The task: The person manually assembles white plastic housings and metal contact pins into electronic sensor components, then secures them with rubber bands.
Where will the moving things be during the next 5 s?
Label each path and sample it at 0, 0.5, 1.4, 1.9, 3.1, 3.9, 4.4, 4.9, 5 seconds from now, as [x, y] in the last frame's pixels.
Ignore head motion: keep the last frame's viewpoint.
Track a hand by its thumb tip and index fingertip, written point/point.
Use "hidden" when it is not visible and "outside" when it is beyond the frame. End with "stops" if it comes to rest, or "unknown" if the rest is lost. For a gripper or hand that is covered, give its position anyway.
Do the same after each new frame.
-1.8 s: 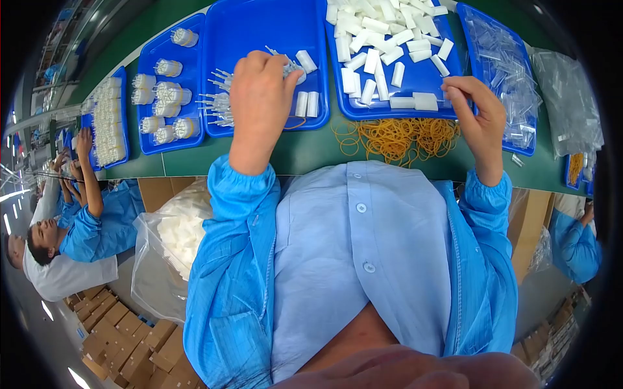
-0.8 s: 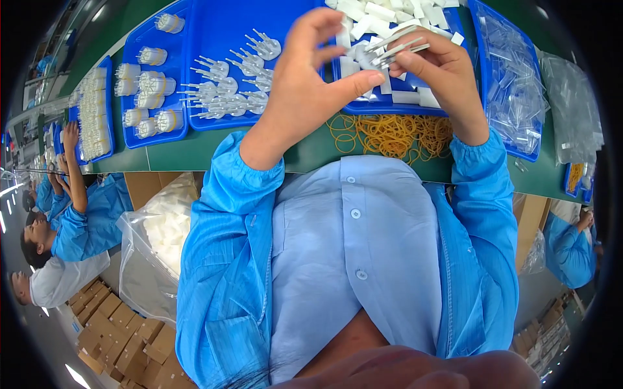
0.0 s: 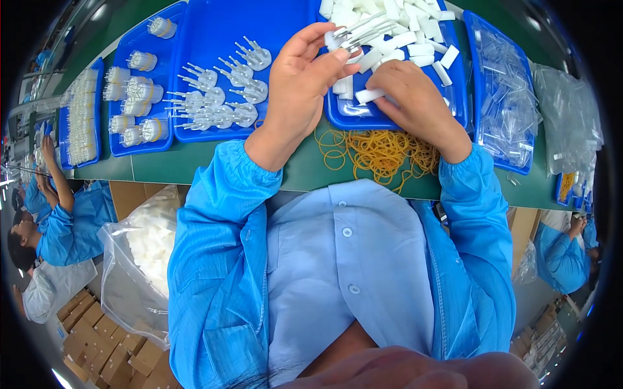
white round base with metal pins: [342, 42] [349, 57] [365, 67] [366, 68] [368, 75] [336, 50] [356, 66] [351, 62] [350, 62]
white plastic housing: [370, 95] [419, 59] [423, 65] [407, 70] [388, 79] [362, 53] [379, 72] stops
white plastic housing: hidden [408, 80] [408, 80] [408, 80] hidden [402, 78] [441, 67] [444, 68] [446, 65]
left hand: [345, 52]/[338, 27] [354, 72]/[344, 40] [368, 89]/[363, 51] [368, 89]/[364, 51] [373, 92]/[370, 58] [337, 62]/[332, 36] [359, 86]/[360, 54] [358, 79]/[351, 47] [358, 78]/[352, 48]
right hand: [379, 97]/[376, 88] [423, 68]/[419, 47] [434, 64]/[430, 46] [426, 74]/[418, 55] [412, 91]/[408, 76] [406, 91]/[408, 82] [440, 81]/[440, 64] [441, 74]/[442, 63] [445, 74]/[446, 62]

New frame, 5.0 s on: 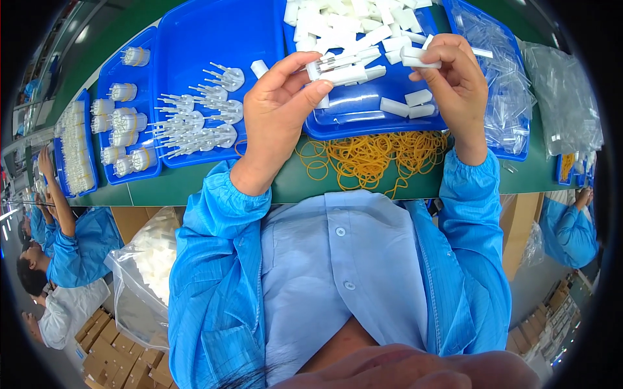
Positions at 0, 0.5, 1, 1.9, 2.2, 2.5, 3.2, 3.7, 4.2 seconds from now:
white round base with metal pins: [318, 70] [325, 76] [328, 82] [332, 86] [333, 87] [337, 89] [339, 89] [335, 86] [342, 94]
white plastic housing: [344, 75] [350, 81] [354, 85] [359, 89] [360, 92] [364, 95] [363, 96] [360, 93] [368, 102]
white plastic housing: [421, 59] [417, 67] [424, 65] [415, 72] [418, 75] [410, 77] [394, 82] [379, 79] [367, 91]
left hand: [328, 86]/[319, 54] [336, 95]/[327, 60] [339, 99]/[332, 67] [339, 104]/[334, 71] [341, 105]/[335, 68] [349, 108]/[340, 72] [351, 108]/[343, 75] [342, 103]/[338, 67] [348, 111]/[351, 77]
right hand: [423, 67]/[422, 55] [430, 66]/[424, 53] [437, 64]/[433, 46] [426, 72]/[423, 55] [429, 77]/[429, 61] [422, 76]/[419, 60] [411, 78]/[400, 62] [411, 84]/[403, 64] [391, 97]/[391, 80]

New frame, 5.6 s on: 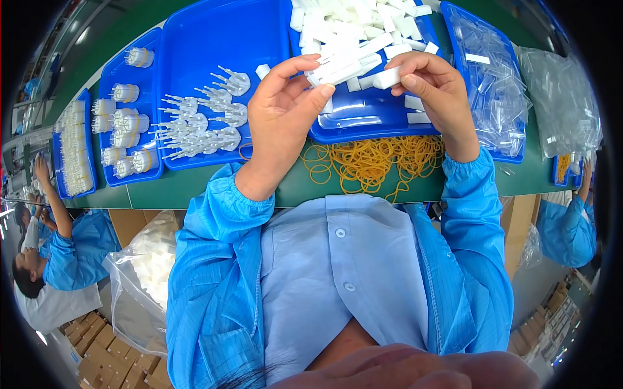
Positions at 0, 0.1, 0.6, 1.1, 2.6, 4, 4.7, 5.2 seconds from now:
white round base with metal pins: [315, 76] [315, 76] [321, 80] [341, 94] [340, 92] [341, 95] [323, 77] [324, 77]
white plastic housing: [341, 75] [341, 75] [346, 79] [368, 96] [368, 100] hidden hidden hidden
white plastic housing: [336, 66] [336, 66] [342, 71] [364, 89] hidden hidden hidden hidden
white plastic housing: [386, 78] [391, 76] [395, 78] [412, 67] [388, 83] [364, 98] [350, 78] [351, 77]
white plastic housing: [414, 102] [414, 102] [414, 102] [414, 102] [414, 102] [414, 102] [414, 87] [399, 57]
left hand: [330, 92]/[316, 62] [330, 92]/[316, 62] [333, 96]/[323, 68] [343, 111]/[346, 88] [347, 112]/[357, 96] [340, 106]/[337, 87] [335, 91]/[324, 57] [336, 93]/[320, 55]
right hand: [405, 80]/[400, 69] [403, 76]/[397, 66] [409, 76]/[401, 64] [424, 69]/[426, 49] [426, 83]/[411, 68] [419, 80]/[413, 68] [419, 91]/[420, 82] [402, 64]/[394, 51]

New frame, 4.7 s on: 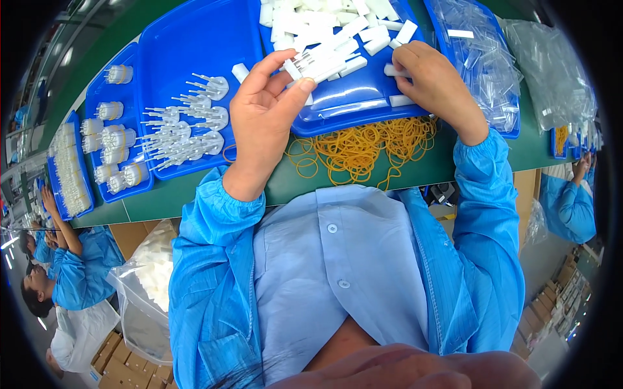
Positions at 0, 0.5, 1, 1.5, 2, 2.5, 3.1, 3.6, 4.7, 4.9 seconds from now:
white round base with metal pins: [296, 70] [297, 70] [308, 78] [303, 78] [330, 96] [316, 82] [320, 86] [322, 87] [287, 68] [280, 66]
white plastic housing: [324, 67] [324, 66] [340, 83] [336, 81] [360, 105] [344, 83] [345, 86] hidden hidden hidden
white plastic housing: [395, 70] [375, 40] [367, 51] [358, 63] [349, 75] [385, 55] [379, 66] [364, 73] [319, 67] [312, 63]
left hand: [309, 83]/[295, 50] [310, 84]/[291, 48] [308, 83]/[313, 57] [302, 82]/[304, 57] [340, 118]/[330, 73] [319, 101]/[308, 63] [320, 102]/[310, 65] [329, 104]/[314, 71] [304, 86]/[287, 54] [296, 80]/[275, 45]
right hand: [401, 73]/[401, 64] [379, 47]/[369, 35] [366, 80]/[360, 67] [348, 96]/[344, 81] [355, 88]/[347, 66] [400, 55]/[401, 35] [393, 61]/[393, 45] [398, 57]/[383, 47] [420, 36]/[412, 24] [390, 52]/[378, 43]

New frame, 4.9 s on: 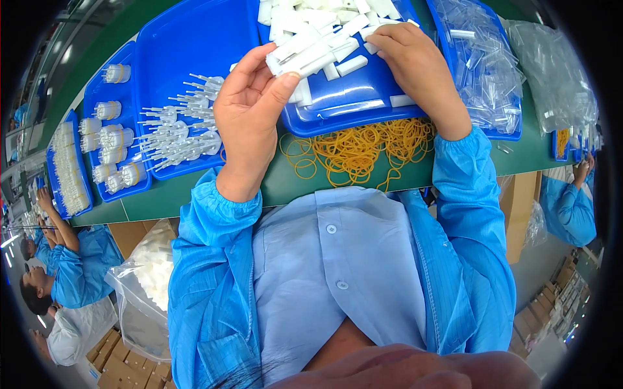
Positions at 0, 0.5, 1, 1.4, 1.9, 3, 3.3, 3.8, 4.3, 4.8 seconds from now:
white round base with metal pins: [277, 65] [283, 68] [302, 78] [300, 79] [313, 88] [315, 86] [314, 82] [316, 84] [323, 88] [306, 80]
white plastic housing: [311, 61] [315, 67] [332, 78] [331, 78] [342, 84] [343, 89] [343, 84] [346, 88] [354, 95] [342, 85]
white plastic housing: [373, 46] [386, 46] [399, 42] [392, 50] [392, 54] [370, 72] [371, 63] [363, 68] [350, 79] [329, 69]
left hand: [293, 79]/[272, 44] [299, 82]/[278, 46] [317, 94]/[302, 57] [316, 96]/[300, 58] [321, 104]/[309, 68] [321, 102]/[311, 64] [322, 98]/[308, 61] [329, 101]/[314, 62] [332, 107]/[325, 69] [325, 98]/[316, 57]
right hand: [391, 51]/[379, 41] [383, 53]/[388, 44] [423, 40]/[403, 30] [402, 53]/[393, 43] [402, 54]/[402, 35] [392, 67]/[377, 49] [412, 49]/[399, 34] [392, 73]/[384, 55] [376, 88]/[371, 68] [396, 69]/[395, 35]

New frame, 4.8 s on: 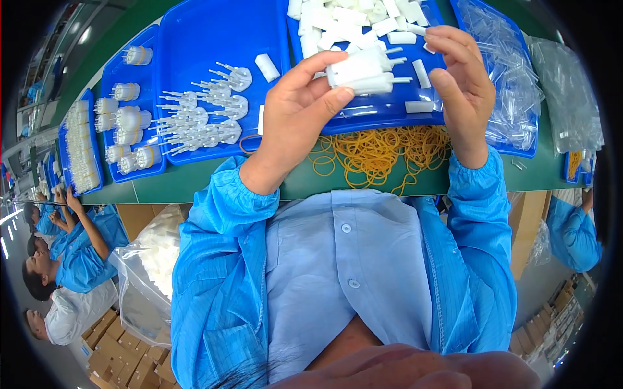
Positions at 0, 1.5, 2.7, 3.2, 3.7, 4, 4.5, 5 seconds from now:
white round base with metal pins: [335, 77] [348, 96] [317, 65] [322, 71] [328, 74] stops
white plastic housing: [359, 69] [370, 99] [341, 58] [349, 64] [354, 70] stops
clear plastic sleeve: hidden [491, 106] [408, 58] [419, 53] [415, 62] [406, 67] stops
left hand: [352, 97]/[346, 56] [357, 113]/[362, 84] [335, 82]/[321, 44] [339, 90]/[326, 51] [345, 95]/[334, 56] [347, 96]/[340, 60] stops
right hand: [424, 76]/[427, 43] [496, 111]/[494, 96] [427, 57]/[411, 43] [432, 53]/[413, 37] [431, 58]/[415, 44] [420, 67]/[406, 51] [418, 71]/[405, 54] [416, 74]/[403, 57]

